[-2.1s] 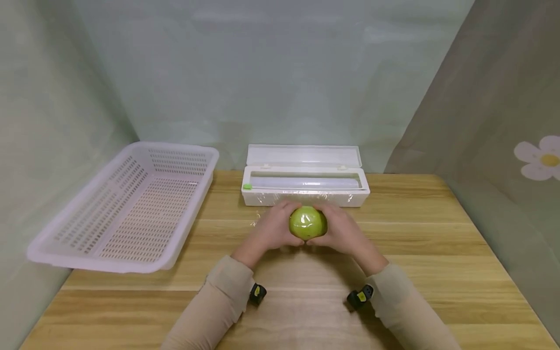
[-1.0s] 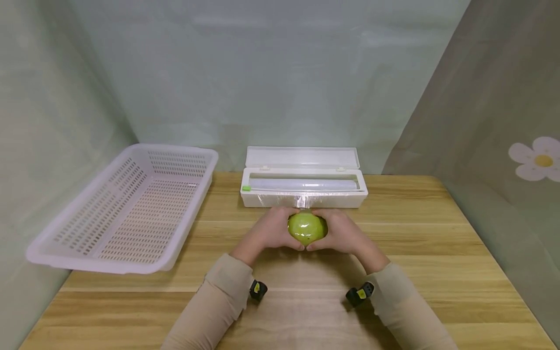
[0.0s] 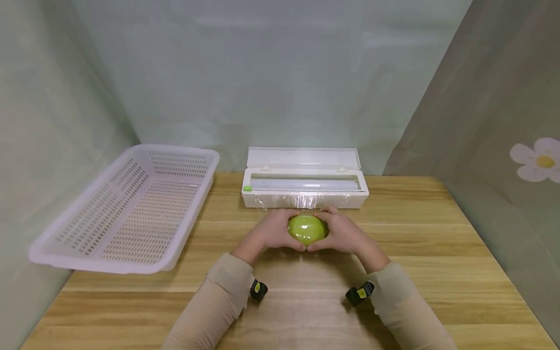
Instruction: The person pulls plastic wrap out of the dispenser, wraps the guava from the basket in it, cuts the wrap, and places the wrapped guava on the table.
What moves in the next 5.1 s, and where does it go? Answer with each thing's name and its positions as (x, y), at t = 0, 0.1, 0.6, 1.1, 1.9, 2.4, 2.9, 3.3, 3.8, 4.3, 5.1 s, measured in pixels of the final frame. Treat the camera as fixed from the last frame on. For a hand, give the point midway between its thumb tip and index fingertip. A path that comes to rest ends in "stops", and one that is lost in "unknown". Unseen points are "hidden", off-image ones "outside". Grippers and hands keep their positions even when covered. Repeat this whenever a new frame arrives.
clear plastic wrap sheet: (305, 215) (306, 214) (306, 214) (305, 214) (286, 219) stops
left hand: (295, 235) (295, 233) (293, 228) (290, 225) (262, 203) (242, 191) (245, 188) stops
right hand: (298, 232) (300, 231) (301, 229) (300, 226) (287, 214) (271, 207) (255, 199) (245, 193) (240, 188) (238, 189) (243, 190)

